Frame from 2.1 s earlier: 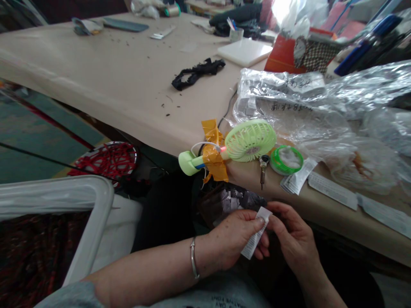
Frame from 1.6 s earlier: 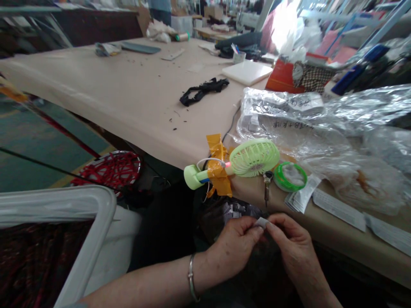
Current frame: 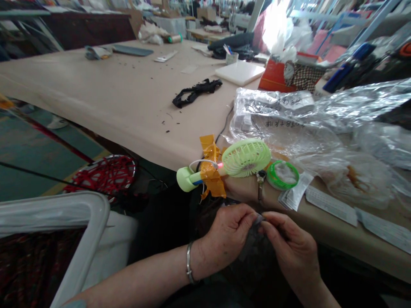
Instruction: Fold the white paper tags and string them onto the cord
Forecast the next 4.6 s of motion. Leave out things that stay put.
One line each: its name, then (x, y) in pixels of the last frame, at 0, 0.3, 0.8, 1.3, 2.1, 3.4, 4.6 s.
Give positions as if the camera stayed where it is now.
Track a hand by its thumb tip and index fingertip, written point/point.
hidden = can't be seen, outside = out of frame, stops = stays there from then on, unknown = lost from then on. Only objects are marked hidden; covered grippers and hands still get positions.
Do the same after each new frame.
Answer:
white paper tag: (298, 190) (298, 190) (300, 195) (290, 235) (282, 250) hidden hidden
white paper tag: (331, 205) (331, 205) (331, 205) (331, 205) (304, 239) (275, 254) hidden
white paper tag: (385, 230) (385, 230) (385, 230) (385, 230) (385, 230) (367, 241) (272, 248)
left hand: (254, 214)/(258, 227) (248, 222)/(252, 216) (265, 237)/(270, 244) (298, 228)/(297, 236) (294, 235)/(297, 241) (286, 237)/(288, 243) (287, 234)/(282, 242)
right hand: (266, 225)/(263, 219) (293, 217)/(295, 201) (305, 221)/(299, 216) (303, 246)/(302, 230) (312, 250)/(305, 249) (379, 254)/(374, 242) (277, 260)/(267, 259)

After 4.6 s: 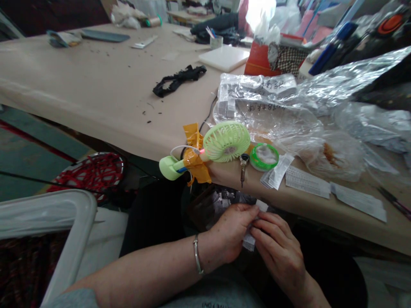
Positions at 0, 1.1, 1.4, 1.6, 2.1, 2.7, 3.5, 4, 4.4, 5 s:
white paper tag: (255, 224) (255, 241) (256, 245) (252, 237) (245, 231) (238, 201) (239, 193) (239, 191) hidden hidden
left hand: (267, 210)/(263, 218) (274, 235)/(269, 246) (275, 240)/(270, 251) (271, 230)/(267, 240) (263, 220)/(259, 232) (241, 206)/(244, 213) (237, 189)/(241, 200) (237, 187)/(242, 199) (233, 199)/(238, 202) (244, 212)/(250, 217)
right hand: (259, 234)/(249, 234) (268, 240)/(255, 217) (271, 243)/(260, 230) (264, 228)/(256, 209) (261, 218)/(258, 205) (243, 201)/(245, 206) (245, 193)/(243, 196) (244, 191)/(243, 193) (275, 202)/(272, 197) (283, 194)/(280, 192)

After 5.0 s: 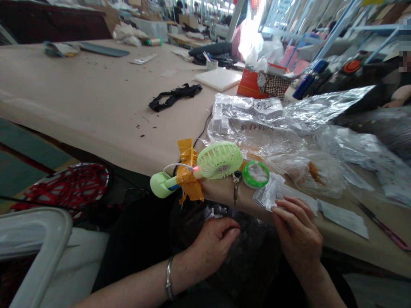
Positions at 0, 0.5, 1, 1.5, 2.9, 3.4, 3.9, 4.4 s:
white paper tag: (271, 192) (260, 234) (252, 245) hidden hidden hidden hidden hidden
white paper tag: (299, 198) (299, 198) (287, 214) (256, 248) hidden hidden hidden hidden
white paper tag: (344, 218) (344, 218) (344, 218) (344, 218) (257, 245) (246, 249) (248, 255) (246, 262)
left hand: (237, 232)/(243, 238) (269, 222)/(268, 228) (258, 228)/(262, 234) (266, 232)/(263, 236) (264, 237)/(264, 241) (255, 232)/(252, 238) (257, 235)/(263, 248) (262, 248)/(261, 262)
right hand: (275, 213)/(273, 211) (268, 254)/(261, 251) (294, 221)/(290, 213) (261, 256)/(250, 256) (268, 255)/(259, 256) (251, 257)/(241, 258) (261, 243)/(262, 234) (254, 246)/(252, 237)

